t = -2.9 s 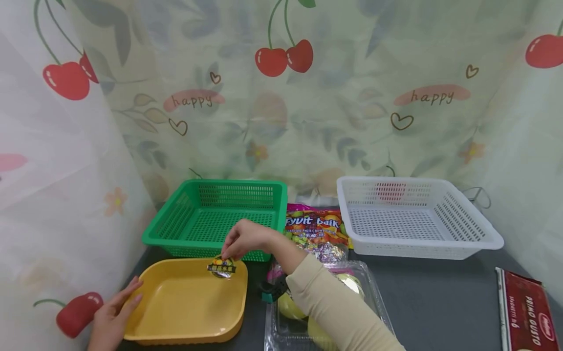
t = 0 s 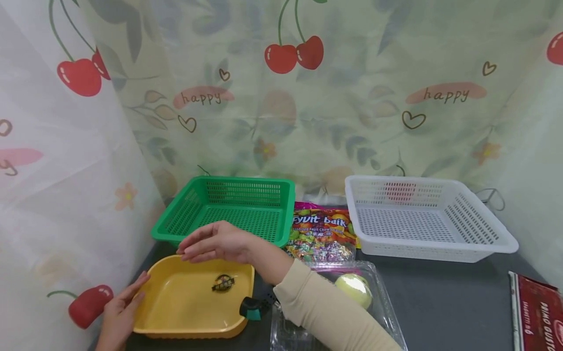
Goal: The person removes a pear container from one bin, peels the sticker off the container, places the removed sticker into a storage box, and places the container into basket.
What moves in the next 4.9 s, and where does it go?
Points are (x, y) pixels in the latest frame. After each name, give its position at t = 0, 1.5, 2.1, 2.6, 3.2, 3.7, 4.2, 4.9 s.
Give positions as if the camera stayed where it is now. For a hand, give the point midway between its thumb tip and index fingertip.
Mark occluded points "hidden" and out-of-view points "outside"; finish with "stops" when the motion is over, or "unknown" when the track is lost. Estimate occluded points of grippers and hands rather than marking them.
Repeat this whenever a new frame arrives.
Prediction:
left hand: (151, 277) (166, 266) (195, 273) (214, 277) (225, 284) (239, 293) (258, 301) (278, 317)
right hand: (190, 247) (288, 244) (318, 265) (348, 280) (377, 293) (401, 300) (400, 308) (383, 320)

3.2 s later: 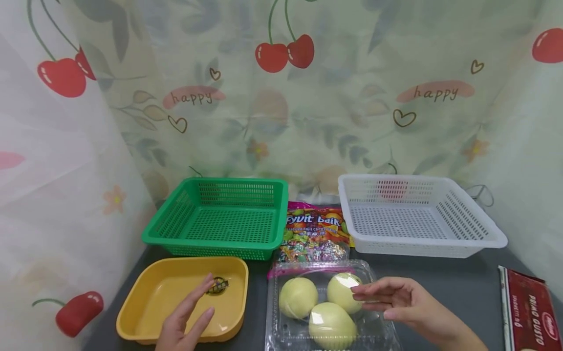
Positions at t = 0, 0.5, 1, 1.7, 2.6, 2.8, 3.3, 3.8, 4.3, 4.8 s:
clear plastic container of pears: (327, 307) (327, 307) (327, 307) (327, 307) (325, 304) (323, 305) (320, 309) (315, 309) (313, 305) (305, 295)
left hand: (218, 287) (233, 296) (252, 304) (273, 319) (282, 329) (284, 330) (278, 328) (274, 325) (271, 320) (262, 312)
right hand: (372, 292) (395, 298) (394, 306) (378, 318) (367, 328) (365, 331) (365, 330) (364, 328) (362, 320) (355, 309)

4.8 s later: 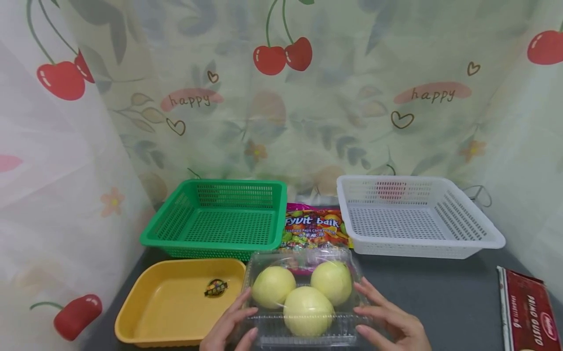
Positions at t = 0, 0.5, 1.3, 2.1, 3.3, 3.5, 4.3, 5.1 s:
clear plastic container of pears: (304, 296) (297, 285) (278, 257) (262, 237) (243, 215) (238, 214) (228, 213) (226, 216)
left hand: (261, 314) (250, 300) (231, 275) (216, 249) (201, 217) (198, 214) (192, 207) (193, 204)
right hand: (354, 310) (345, 297) (328, 267) (309, 241) (281, 207) (273, 203) (260, 199) (257, 199)

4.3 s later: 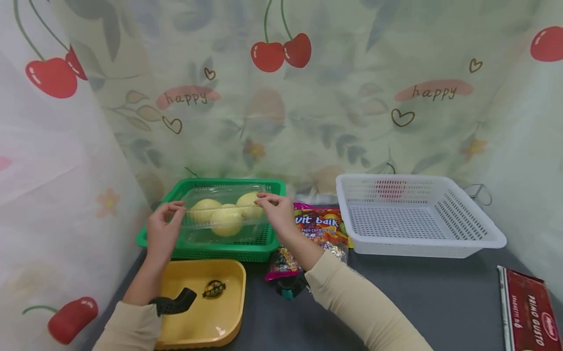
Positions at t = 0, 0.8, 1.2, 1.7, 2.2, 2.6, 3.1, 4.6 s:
left hand: (189, 207) (190, 204) (190, 205) (192, 205) (196, 201) (199, 202) (200, 202) (204, 212)

